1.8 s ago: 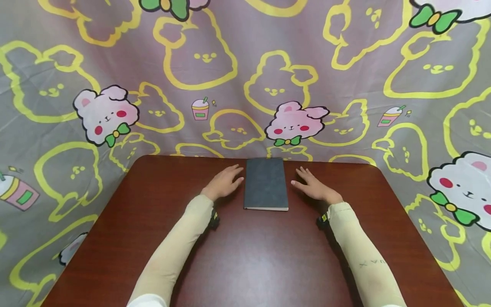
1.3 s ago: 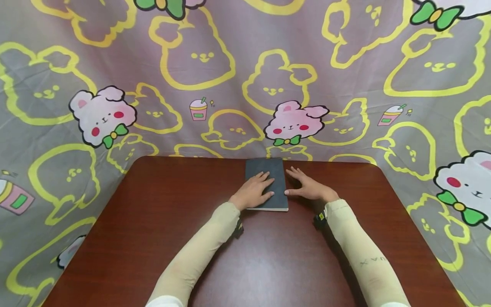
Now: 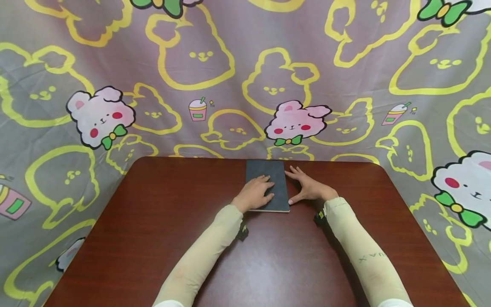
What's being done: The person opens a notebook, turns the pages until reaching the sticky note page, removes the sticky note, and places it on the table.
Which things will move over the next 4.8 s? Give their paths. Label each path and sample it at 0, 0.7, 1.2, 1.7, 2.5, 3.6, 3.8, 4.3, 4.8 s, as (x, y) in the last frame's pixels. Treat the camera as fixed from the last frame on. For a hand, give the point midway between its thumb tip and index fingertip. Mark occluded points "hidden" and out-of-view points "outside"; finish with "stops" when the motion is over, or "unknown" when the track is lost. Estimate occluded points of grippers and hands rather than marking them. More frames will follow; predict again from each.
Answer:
dark blue notebook with white pages: (266, 185) (267, 183) (267, 182) (266, 183) (260, 183) (247, 184) stops
left hand: (274, 190) (281, 185) (283, 173) (273, 166) (243, 161) (217, 181) (224, 184) (237, 184) (238, 185)
right hand: (286, 186) (286, 180) (282, 174) (274, 168) (279, 186) stops

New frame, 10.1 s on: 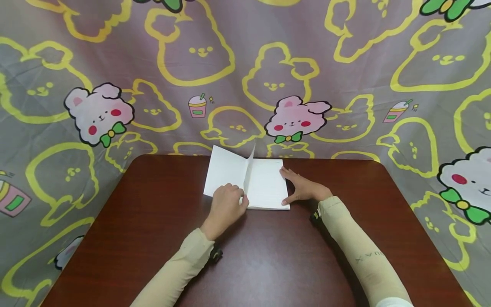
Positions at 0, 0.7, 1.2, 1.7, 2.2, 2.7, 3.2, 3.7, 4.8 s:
left hand: (242, 198) (234, 184) (227, 186) (213, 192) (203, 201) (204, 206) (205, 202) (228, 188) (240, 184)

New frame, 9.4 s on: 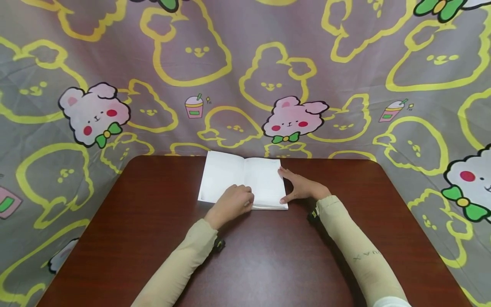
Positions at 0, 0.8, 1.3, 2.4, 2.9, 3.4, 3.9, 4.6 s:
left hand: (248, 204) (244, 199) (241, 192) (222, 183) (211, 188) (203, 196) (200, 203) (200, 206)

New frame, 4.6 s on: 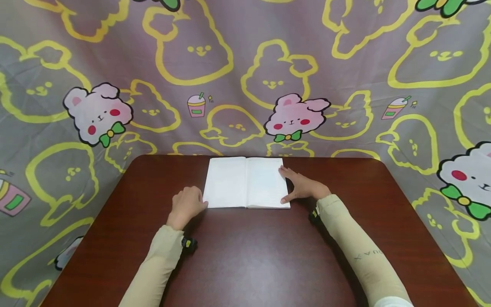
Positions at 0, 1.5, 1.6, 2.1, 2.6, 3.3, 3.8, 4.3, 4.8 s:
left hand: (202, 205) (240, 180) (241, 181) (241, 181) (240, 181) (245, 188) (255, 201) stops

